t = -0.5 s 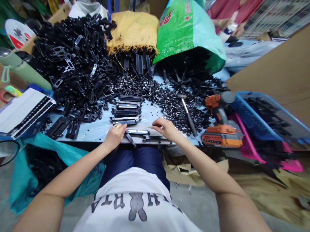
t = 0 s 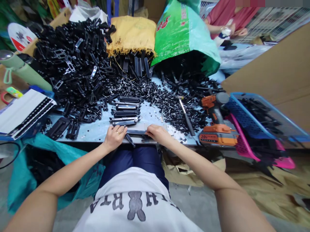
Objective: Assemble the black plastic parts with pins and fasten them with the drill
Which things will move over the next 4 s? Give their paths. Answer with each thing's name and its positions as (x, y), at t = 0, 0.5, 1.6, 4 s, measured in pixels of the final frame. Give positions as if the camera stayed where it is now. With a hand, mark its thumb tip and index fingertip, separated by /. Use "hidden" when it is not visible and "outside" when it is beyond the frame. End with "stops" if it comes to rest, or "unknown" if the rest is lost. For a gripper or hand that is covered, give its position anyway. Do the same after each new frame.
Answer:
black plastic latch assembly: (136, 133) (144, 136) (130, 138) (122, 133)
left hand: (126, 134)/(130, 128) (145, 142)/(145, 132) (135, 147)/(132, 133) (147, 114)/(137, 101)
right hand: (147, 133)/(148, 134) (150, 141)/(147, 132) (121, 112)/(123, 108) unknown

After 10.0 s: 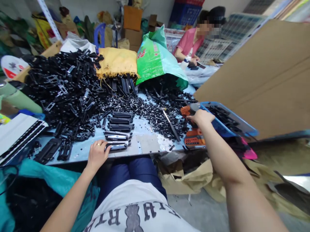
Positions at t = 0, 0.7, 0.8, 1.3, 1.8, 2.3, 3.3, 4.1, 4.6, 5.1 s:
bunch of black plastic assemblies: (119, 129) (120, 132) (119, 133) (113, 165) (19, 209) (30, 199) hidden hidden hidden hidden
black plastic latch assembly: (116, 147) (112, 153) (112, 153) hidden hidden hidden hidden hidden hidden hidden
black plastic latch assembly: hidden hidden hidden hidden hidden hidden (123, 90) (125, 138) (120, 143) (125, 139)
black slotted plastic link: hidden hidden hidden hidden hidden hidden (85, 108) (113, 141) (113, 141) (119, 139)
left hand: (111, 145)/(109, 143) (114, 159)/(115, 161) (111, 157)/(114, 159) (94, 175)/(98, 168) unknown
right hand: (186, 114)/(195, 115) (120, 122)/(117, 114) (117, 127)/(115, 119) (96, 167)/(96, 156) (18, 223)/(25, 193) (74, 168)/(72, 163) (119, 98)/(121, 95) (135, 142)/(129, 141) (123, 148)/(119, 141) (125, 142)/(120, 135)

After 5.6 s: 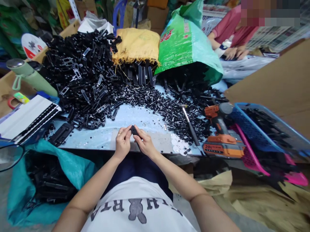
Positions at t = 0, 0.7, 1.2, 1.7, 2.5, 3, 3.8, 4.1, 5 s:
black plastic latch assembly: (134, 131) (135, 138) (132, 139) (133, 142) (136, 137) (136, 137) (136, 138) (137, 137) (131, 138)
black plastic lever strip: hidden (191, 103) (154, 143) (152, 142) (159, 142) stops
left hand: (129, 133)/(132, 126) (133, 138)/(138, 132) (142, 140)/(144, 136) (146, 147)/(143, 138) (135, 104)/(138, 105) (123, 133)/(125, 134) (125, 133)/(126, 135) (126, 136)/(130, 134) (128, 143)/(123, 144)
right hand: (134, 137)/(132, 126) (193, 102)/(207, 94) (155, 150)/(155, 143) (151, 146)/(153, 143) (158, 127)/(158, 125) (151, 118)/(152, 119) (149, 139)/(146, 138) (150, 141)/(146, 137) (136, 146)/(132, 135)

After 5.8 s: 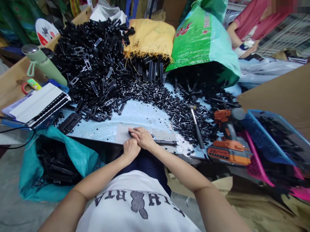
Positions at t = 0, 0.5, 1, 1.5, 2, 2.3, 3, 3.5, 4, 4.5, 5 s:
black plastic latch assembly: (132, 135) (152, 141) (158, 164) (142, 108) (137, 110) stops
black plastic latch assembly: hidden hidden hidden (160, 70) (162, 78) (145, 117) (152, 126) (152, 125) (144, 122) (143, 133) (143, 133)
black slotted plastic link: hidden hidden hidden hidden (109, 73) (108, 75) (128, 110) (147, 124) (141, 121) hidden hidden
left hand: (135, 142)/(134, 144) (148, 138)/(140, 136) (145, 163)/(159, 149) (146, 109)/(143, 100) (113, 83)/(113, 83) (114, 86)/(112, 83) (136, 110)/(135, 112) (147, 128)/(149, 120) (140, 124)/(141, 118) (139, 131)/(146, 128) (144, 132)/(146, 122)
right hand: (131, 135)/(127, 130) (158, 147)/(167, 144) (151, 136)/(139, 135) (159, 79)/(163, 71) (161, 74)/(158, 80) (145, 118)/(146, 112) (149, 127)/(147, 119) (151, 130)/(150, 118) (145, 128)/(144, 116) (184, 93)/(191, 87) (189, 94)/(191, 89)

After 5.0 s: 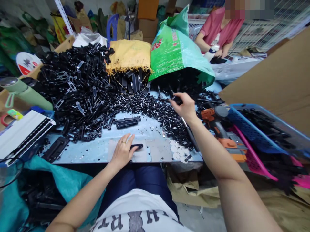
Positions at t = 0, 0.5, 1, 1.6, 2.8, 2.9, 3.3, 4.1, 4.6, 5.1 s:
black plastic latch assembly: (134, 146) (132, 147) (131, 151) (133, 147) (132, 144) (132, 144) (133, 144) (141, 145) (145, 147) (153, 177)
black plastic lever strip: (177, 100) (148, 149) (146, 154) (144, 147) (152, 148) (152, 148) (152, 148) (149, 147) (152, 148) hidden
left hand: (135, 145)/(134, 134) (142, 150)/(144, 143) (145, 158)/(141, 146) (144, 151)/(142, 140) (122, 141)/(121, 143) (123, 142)/(122, 143) (125, 142)/(122, 140) (144, 151)/(142, 142) (141, 148)/(133, 148) (138, 184)/(150, 159)
right hand: (170, 100)/(172, 96) (150, 156)/(148, 151) (147, 156)/(151, 152) (146, 149)/(150, 145) (150, 118)/(148, 117) (149, 124)/(148, 123) (147, 140)/(144, 140) (147, 151)/(143, 142) (152, 152)/(160, 149) (152, 148)/(141, 143)

